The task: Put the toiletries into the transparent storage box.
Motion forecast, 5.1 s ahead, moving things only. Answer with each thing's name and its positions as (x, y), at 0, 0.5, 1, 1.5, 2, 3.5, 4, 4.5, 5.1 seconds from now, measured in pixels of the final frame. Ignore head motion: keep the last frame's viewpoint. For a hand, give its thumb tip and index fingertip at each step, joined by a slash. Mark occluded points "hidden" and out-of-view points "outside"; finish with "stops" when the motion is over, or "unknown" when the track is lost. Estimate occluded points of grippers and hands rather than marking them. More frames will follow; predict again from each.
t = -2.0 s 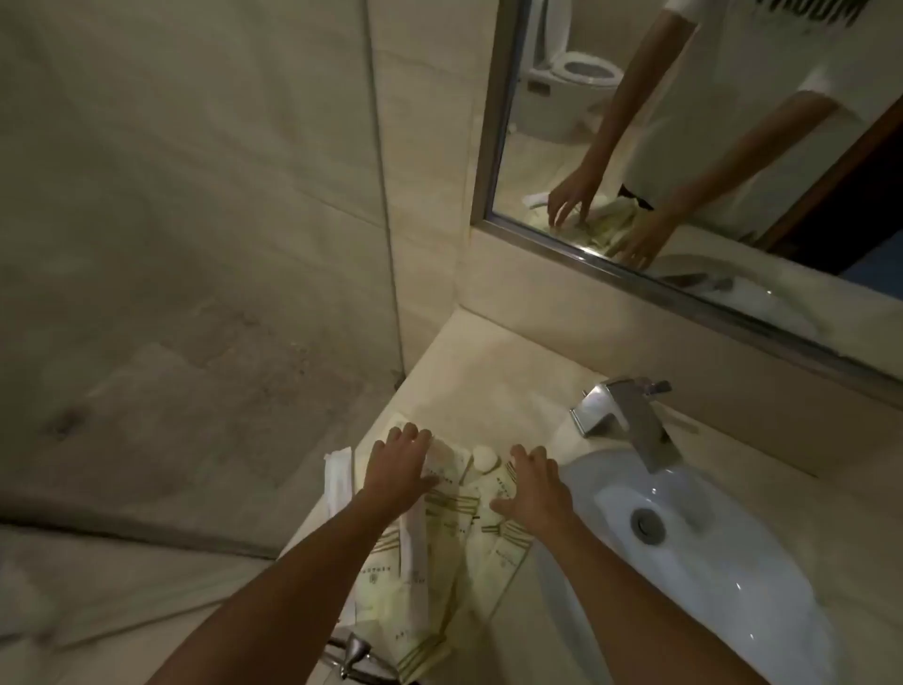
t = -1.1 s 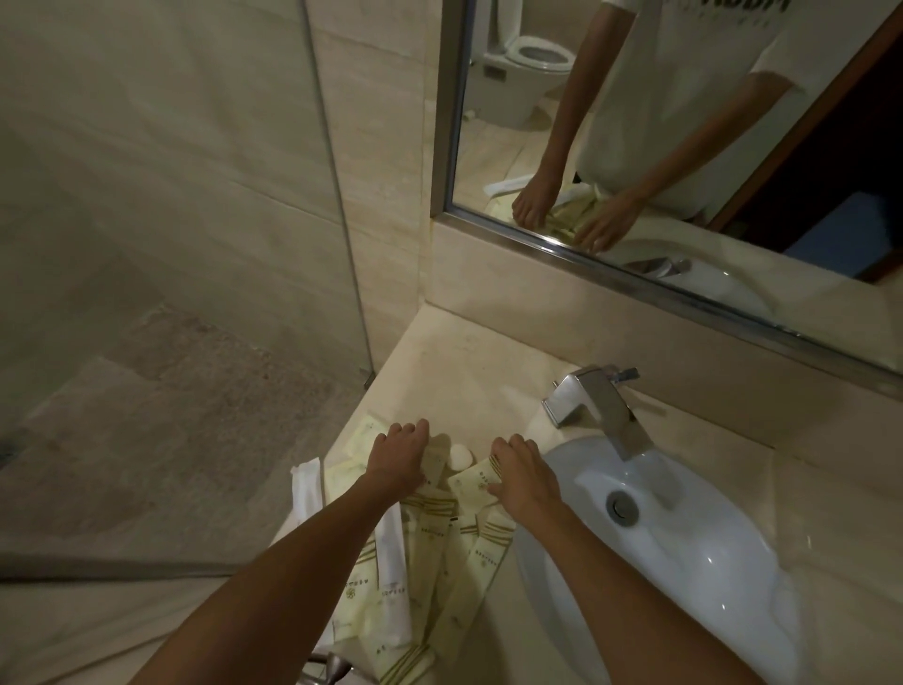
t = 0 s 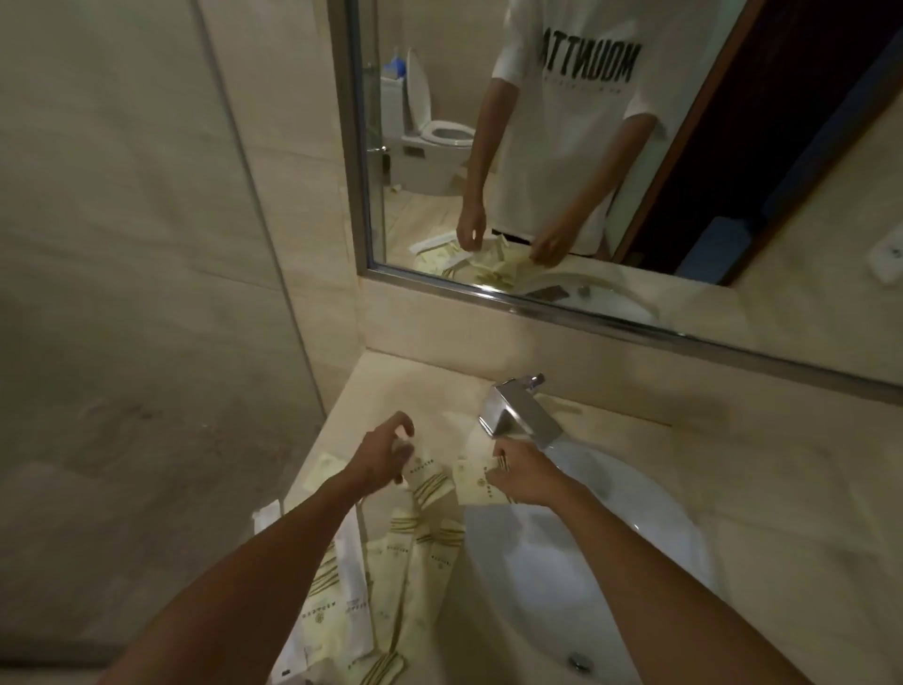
square yellow striped sachet: (427, 477) (544, 498) (676, 517) (735, 545) (727, 551) (763, 597) (754, 595) stops
square yellow striped sachet: (480, 480) (619, 534) (766, 579) (783, 594) (745, 594) hidden hidden hidden hidden
left hand: (408, 446)/(409, 440) (537, 499)/(525, 468) (663, 516)/(664, 515) (720, 550)/(708, 519) (711, 548)/(688, 529) (731, 568)/(748, 552) (678, 515)/(689, 512) (528, 525)/(536, 522) (378, 578)/(377, 573)
right hand: (490, 471)/(499, 466) (621, 548)/(628, 516) (772, 586)/(782, 582) (794, 608)/(801, 573) (756, 607)/(756, 575) (814, 591)/(806, 575) (789, 548)/(801, 550) (654, 512)/(659, 512) (508, 532)/(507, 539)

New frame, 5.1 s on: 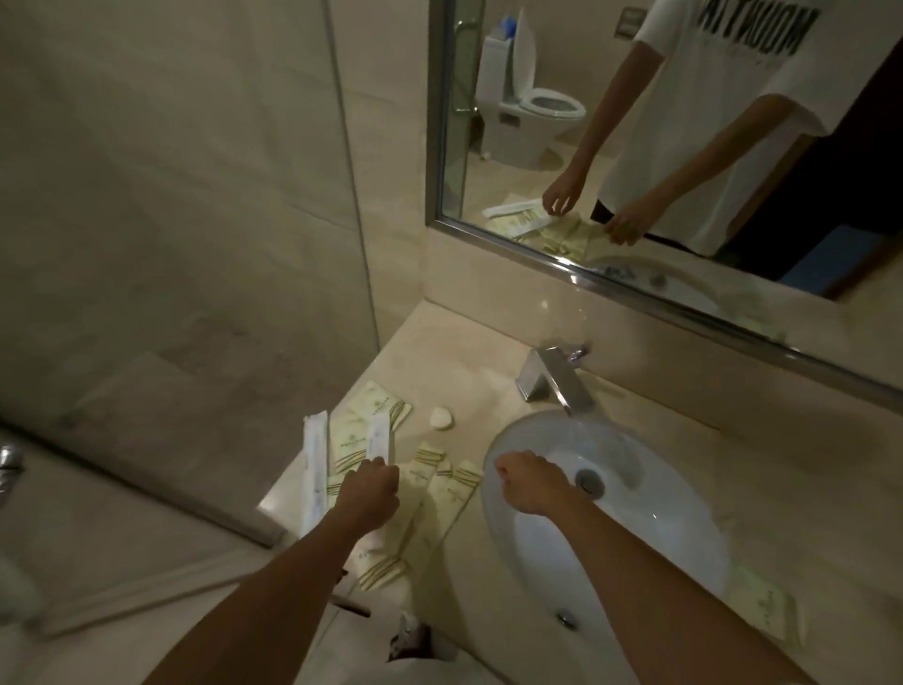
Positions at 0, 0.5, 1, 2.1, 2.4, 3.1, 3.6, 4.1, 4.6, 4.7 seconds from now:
long yellow striped packet: (409, 497) (409, 497) (414, 485) (557, 484) (632, 500) (686, 508) (691, 511) (689, 514) (716, 527) (714, 526)
long yellow striped packet: (440, 516) (440, 516) (431, 528) (607, 518) (705, 544) (776, 568) (756, 565) (752, 566) (764, 572) (765, 572)
left hand: (392, 491)/(391, 487) (378, 501)/(367, 486) (409, 509)/(390, 483) (531, 498)/(522, 484) (611, 510)/(604, 498) (670, 517)/(671, 508) (677, 518)/(678, 506) (683, 523)/(679, 509) (718, 531)/(717, 521) (716, 531)/(716, 520)
right hand: (514, 479)/(510, 481) (450, 500)/(445, 490) (459, 501)/(450, 489) (662, 521)/(646, 519) (771, 563)/(752, 544) (848, 593)/(826, 578) (815, 605)/(798, 573) (811, 601)/(788, 563) (816, 601)/(800, 564) (823, 602)/(803, 569)

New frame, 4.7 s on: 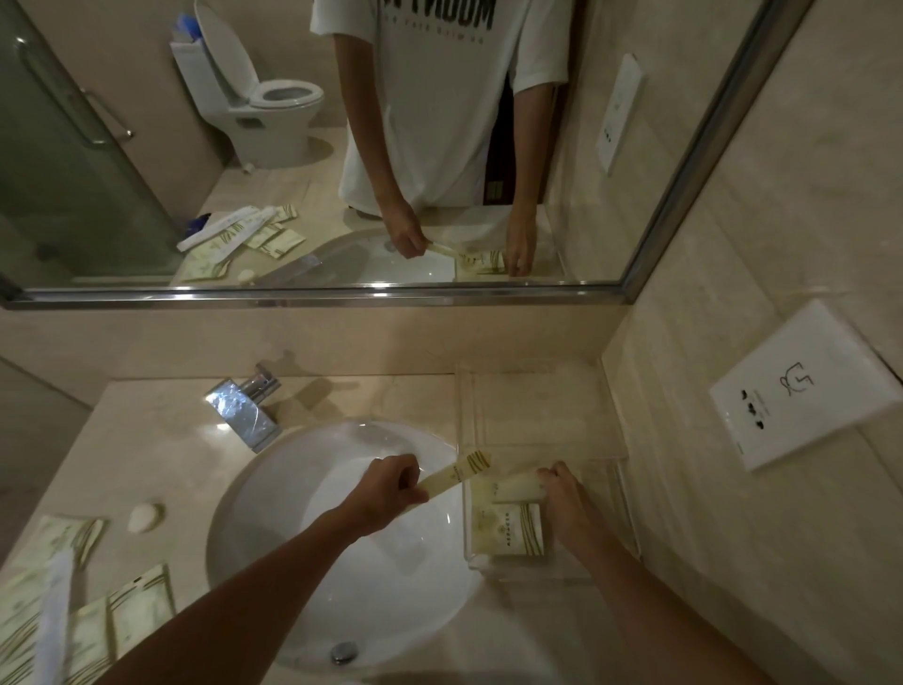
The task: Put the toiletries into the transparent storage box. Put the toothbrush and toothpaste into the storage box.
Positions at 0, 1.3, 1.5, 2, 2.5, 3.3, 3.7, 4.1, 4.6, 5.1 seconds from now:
long yellow striped packet: (450, 477) (545, 487) (548, 487) (545, 485) (544, 489) (533, 490) stops
left hand: (425, 493)/(409, 488) (492, 485)/(520, 467) (495, 492)/(523, 460) (493, 494)/(519, 469) (488, 497)/(518, 467) (352, 487)/(364, 472) (174, 578)/(192, 553) (83, 674)/(80, 630) (74, 664)/(76, 603) (89, 652)/(97, 585)
right hand: (555, 495)/(539, 471) (607, 489)/(607, 471) (608, 490)/(608, 470) (601, 489)/(599, 480) (601, 493)/(599, 485) (469, 460)/(469, 464) (313, 497)/(312, 502) (193, 561)/(190, 567) (124, 637)/(112, 590) (134, 630)/(136, 566)

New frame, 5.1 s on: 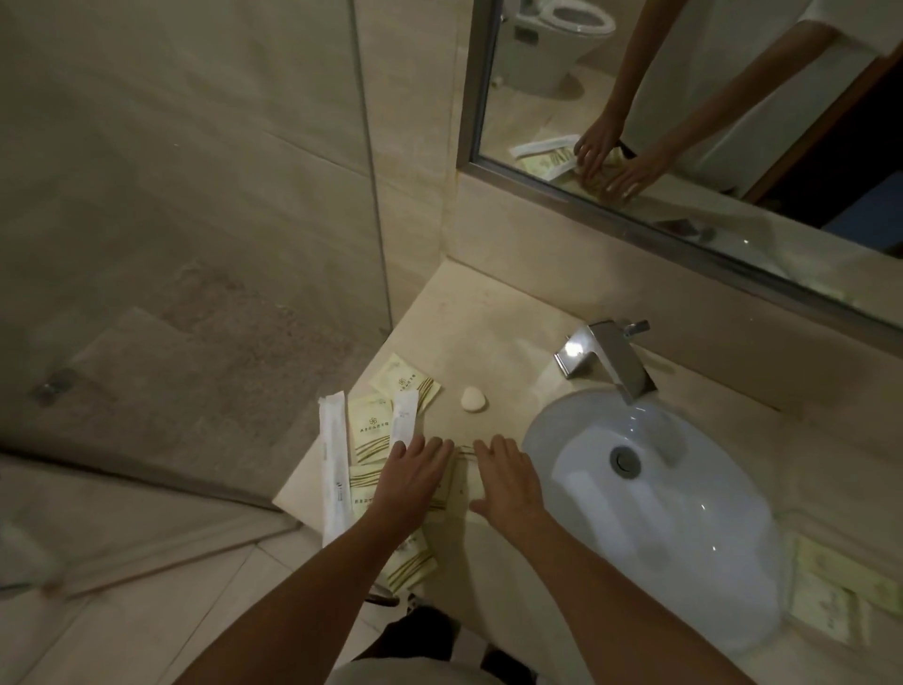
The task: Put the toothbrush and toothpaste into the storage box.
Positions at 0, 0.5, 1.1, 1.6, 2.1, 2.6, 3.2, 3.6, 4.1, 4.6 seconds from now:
square yellow striped sachet: (440, 489) (502, 483) (582, 476) (717, 542) (817, 566) (837, 576) (888, 612) outside outside outside
square yellow striped sachet: (467, 482) (529, 470) (679, 490) (865, 570) outside (900, 643) outside hidden hidden hidden
left hand: (428, 492)/(446, 442) (456, 468)/(480, 435) (581, 458)/(583, 452) (713, 499)/(727, 482) (820, 529)/(816, 508) (836, 535)/(827, 513) (867, 601)/(867, 579) outside/(902, 614) outside (881, 585)/(897, 578)
right hand: (469, 497)/(479, 444) (523, 468)/(541, 461) (689, 503)/(684, 504) (881, 581)/(845, 576) outside (882, 680)/(900, 654) outside outside outside outside

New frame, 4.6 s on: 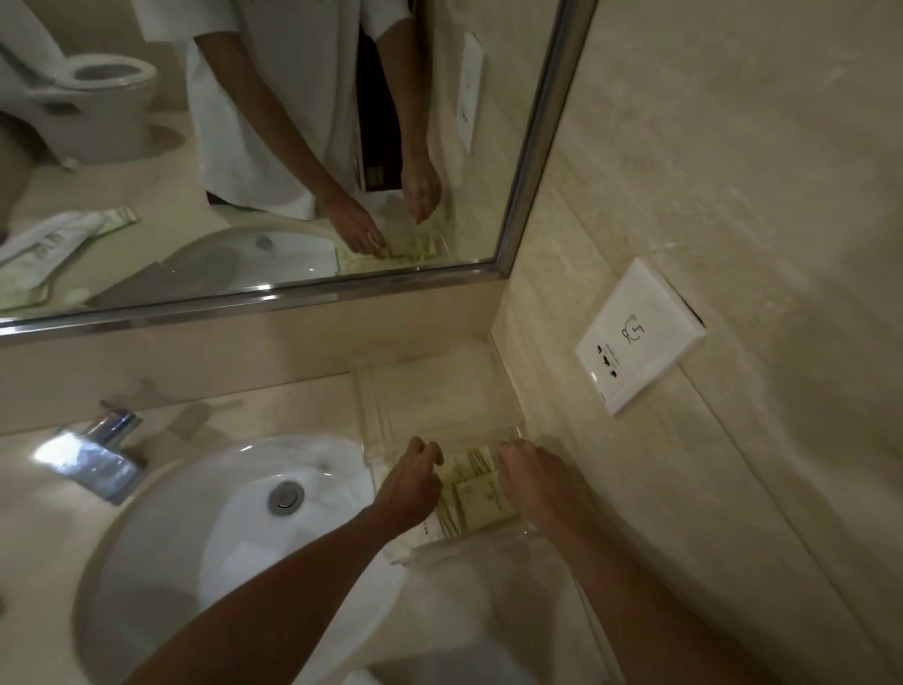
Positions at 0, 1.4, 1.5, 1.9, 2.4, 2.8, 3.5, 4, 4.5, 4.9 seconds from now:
long white wrapped packet: outside outside outside outside outside outside outside (145, 558) (266, 510) (274, 497)
long white wrapped packet: outside outside outside outside outside outside (36, 609) (315, 515) (435, 482) (449, 461)
left hand: (429, 476)/(436, 461) outside outside outside outside outside outside (170, 593)/(140, 564) (257, 548)/(246, 518) (267, 529)/(253, 507)
right hand: (507, 458)/(501, 456) outside outside outside outside outside (37, 627)/(84, 573) (320, 545)/(335, 498) (454, 526)/(436, 475) (467, 497)/(454, 469)

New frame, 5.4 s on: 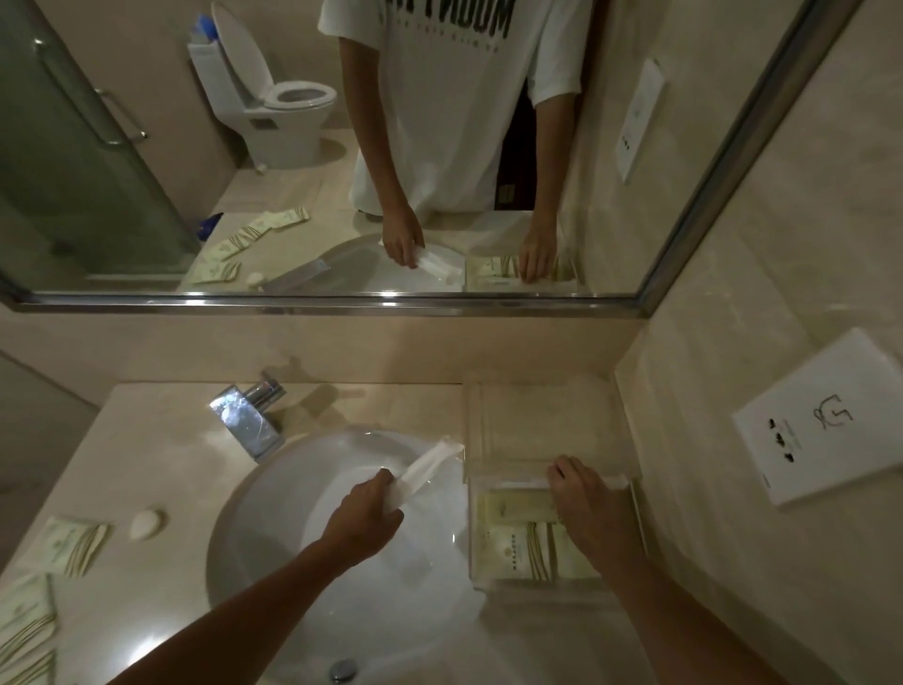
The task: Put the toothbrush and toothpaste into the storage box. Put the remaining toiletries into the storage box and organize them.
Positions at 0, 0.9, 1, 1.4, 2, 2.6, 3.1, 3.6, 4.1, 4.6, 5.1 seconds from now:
long white wrapped packet: (416, 476) (442, 469) (451, 472) (530, 508) (570, 490) (562, 478) (551, 481) stops
left hand: (396, 509)/(394, 487) (404, 497)/(409, 495) (409, 496)/(413, 499) (478, 507)/(493, 498) (533, 493)/(553, 474) (524, 485)/(532, 483) (459, 477)/(462, 468) (286, 535)/(292, 513) (112, 618)/(115, 598) outside/(25, 651) outside/(9, 652)
right hand: (583, 532)/(559, 498) (555, 543)/(547, 526) (546, 516)/(549, 511) (593, 511)/(603, 528) (608, 521)/(618, 532) (608, 522)/(618, 534) (564, 507)/(570, 516) (398, 515)/(402, 508) (228, 568)/(224, 576) (115, 621)/(120, 623) outside

